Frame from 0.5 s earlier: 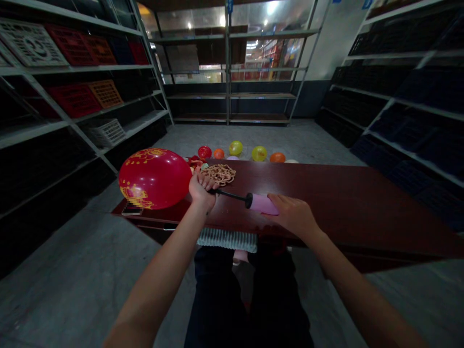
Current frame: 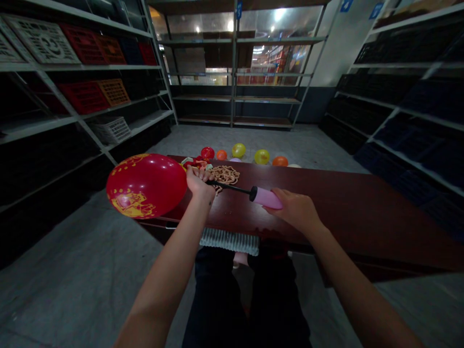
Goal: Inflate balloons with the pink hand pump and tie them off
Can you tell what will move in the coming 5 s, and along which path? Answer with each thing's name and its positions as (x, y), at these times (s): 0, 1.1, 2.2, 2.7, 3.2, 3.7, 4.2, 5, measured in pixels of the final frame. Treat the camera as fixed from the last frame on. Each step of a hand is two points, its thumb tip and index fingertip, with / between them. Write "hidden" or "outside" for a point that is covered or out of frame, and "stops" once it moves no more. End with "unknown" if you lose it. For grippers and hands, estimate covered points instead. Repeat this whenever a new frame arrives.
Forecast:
red balloon with gold print: (147, 186) (154, 169) (167, 172) (153, 171) (168, 173) (159, 176) (147, 175) (164, 169)
pink hand pump: (267, 198) (272, 206) (261, 207) (269, 206) (255, 201) (270, 209) (259, 199) (268, 207)
left hand: (191, 165)/(196, 176) (199, 167)/(200, 178) (206, 169)/(206, 181) (197, 163)/(202, 175) (217, 164)/(223, 180) (202, 168)/(202, 178) (200, 160)/(204, 175) (205, 168)/(204, 179)
right hand: (265, 205)/(271, 195) (274, 212)/(279, 200) (262, 214)/(268, 202) (269, 212)/(274, 202) (254, 208)/(263, 200) (271, 214)/(277, 202) (256, 207)/(263, 197) (270, 212)/(276, 201)

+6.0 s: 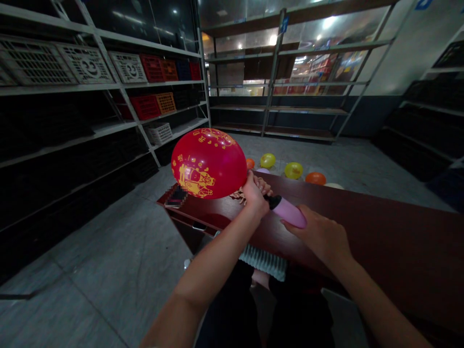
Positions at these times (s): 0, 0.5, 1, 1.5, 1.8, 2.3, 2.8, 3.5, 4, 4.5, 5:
red balloon with gold print: (210, 163) (201, 168) (207, 161) (205, 177) (202, 161) (192, 172) (207, 183) (199, 174) (210, 174) (200, 174) (201, 172)
pink hand pump: (288, 212) (313, 230) (301, 223) (286, 213) (301, 226) (310, 227) (288, 217) (311, 233) (287, 217) (303, 231) (311, 235)
left hand: (252, 171)/(256, 185) (238, 174)/(238, 185) (246, 166)/(247, 180) (250, 171)/(252, 185) (239, 175)/(237, 185) (235, 173)/(237, 186) (253, 178)/(254, 192) (237, 176)/(236, 187) (252, 174)/(253, 190) (240, 173)/(241, 186) (238, 172)/(239, 184)
right hand: (285, 220)/(296, 215) (316, 239)/(320, 225) (298, 232)/(307, 224) (284, 223)/(295, 212) (301, 234)/(310, 220) (305, 234)/(314, 224) (286, 225)/(296, 216) (309, 240)/(317, 227) (286, 224)/(289, 217) (303, 240)/(307, 226) (307, 241)/(311, 228)

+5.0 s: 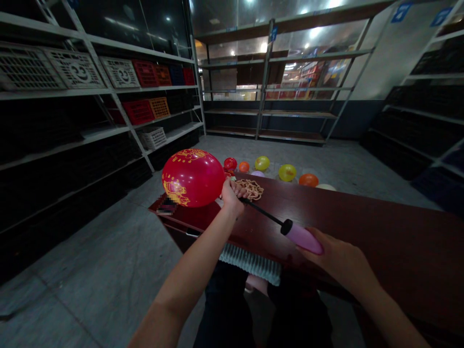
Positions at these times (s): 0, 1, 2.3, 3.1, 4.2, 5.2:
pink hand pump: (303, 238) (304, 234) (305, 233) (279, 217) (303, 233) (299, 235)
left hand: (231, 177)/(232, 189) (229, 177)/(231, 188) (235, 177)/(236, 187) (242, 180)/(244, 192) (235, 176)/(234, 186) (238, 178)/(239, 189)
right hand: (300, 244)/(304, 231) (303, 241)/(308, 226) (305, 240)/(310, 226) (279, 225)/(287, 217) (302, 240)/(308, 228) (298, 242)/(303, 228)

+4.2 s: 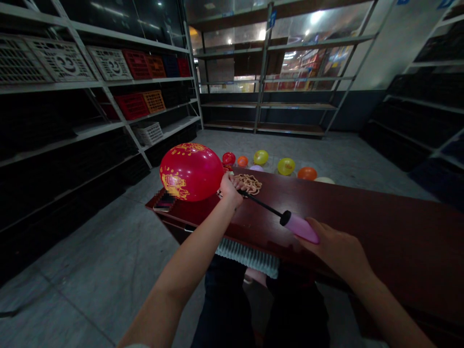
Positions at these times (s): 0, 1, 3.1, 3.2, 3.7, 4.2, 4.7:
red balloon with gold print: (191, 172) (195, 167) (276, 155) (282, 155) (303, 142) (286, 153) (306, 151)
pink hand pump: (300, 227) (296, 230) (265, 214) stops
left hand: (231, 172)/(231, 182) (234, 173)/(236, 184) (249, 192)/(249, 192) (254, 190)/(253, 191) (277, 182)/(272, 185) (282, 182)/(279, 185) (262, 174)/(262, 174)
right hand: (299, 234)/(306, 222) (296, 237)/(300, 223) (257, 207)/(251, 189) (257, 201)/(253, 184) (280, 177)/(275, 175) (281, 181)/(280, 180) (290, 172)/(291, 171)

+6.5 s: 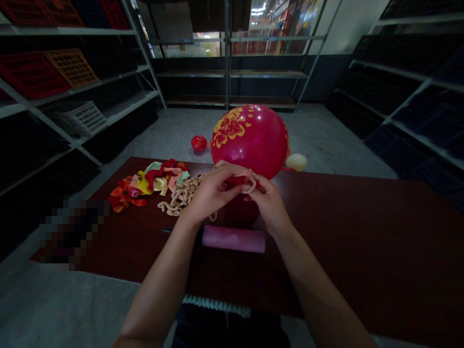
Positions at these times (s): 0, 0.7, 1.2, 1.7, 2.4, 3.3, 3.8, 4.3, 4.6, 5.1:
red balloon with gold print: (249, 142) (245, 144) (252, 149) (254, 151) (264, 154) (227, 153) (234, 142) (253, 115) (249, 127) (250, 137)
short beige string: (250, 183) (259, 181) (253, 178) (260, 173) (242, 172) (266, 177) (266, 154) (262, 145) (268, 154) (260, 155)
left hand: (247, 186)/(251, 175) (250, 186)/(257, 181) (245, 191)/(257, 183) (242, 177)/(248, 173) (244, 170)/(241, 166) (259, 194)/(267, 192) (246, 157)/(257, 146) (254, 152)/(256, 143) (251, 154)/(252, 149) (254, 146)/(254, 147)
right hand: (243, 185)/(243, 178) (249, 186)/(249, 178) (250, 182)/(245, 183) (275, 171)/(269, 184) (229, 190)/(225, 185) (268, 168)/(271, 178) (270, 145)/(274, 160) (266, 136)/(272, 154) (264, 140)/(261, 153) (253, 152)/(246, 151)

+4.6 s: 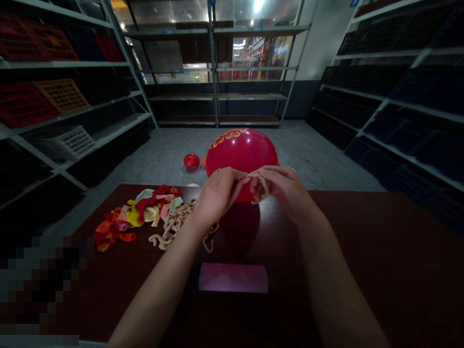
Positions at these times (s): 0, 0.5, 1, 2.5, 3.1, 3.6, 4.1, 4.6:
red balloon with gold print: (241, 159) (243, 169) (243, 171) (252, 164) (254, 163) (253, 161) (256, 153) (250, 142)
short beige string: (262, 184) (254, 186) (248, 186) (251, 178) (249, 179) (245, 178) (252, 171) (245, 176)
left hand: (245, 183)/(246, 178) (248, 178)/(248, 177) (246, 171)/(244, 173) (245, 176)/(248, 174) (251, 183)/(246, 180) (239, 170)/(240, 172) (240, 172)/(245, 167) (240, 175)/(242, 174)
right hand: (257, 171)/(255, 184) (247, 184)/(240, 182) (244, 186)/(241, 183) (254, 173)/(247, 177) (251, 175)/(246, 181) (243, 175)/(242, 182) (250, 170)/(244, 170) (247, 175)/(243, 174)

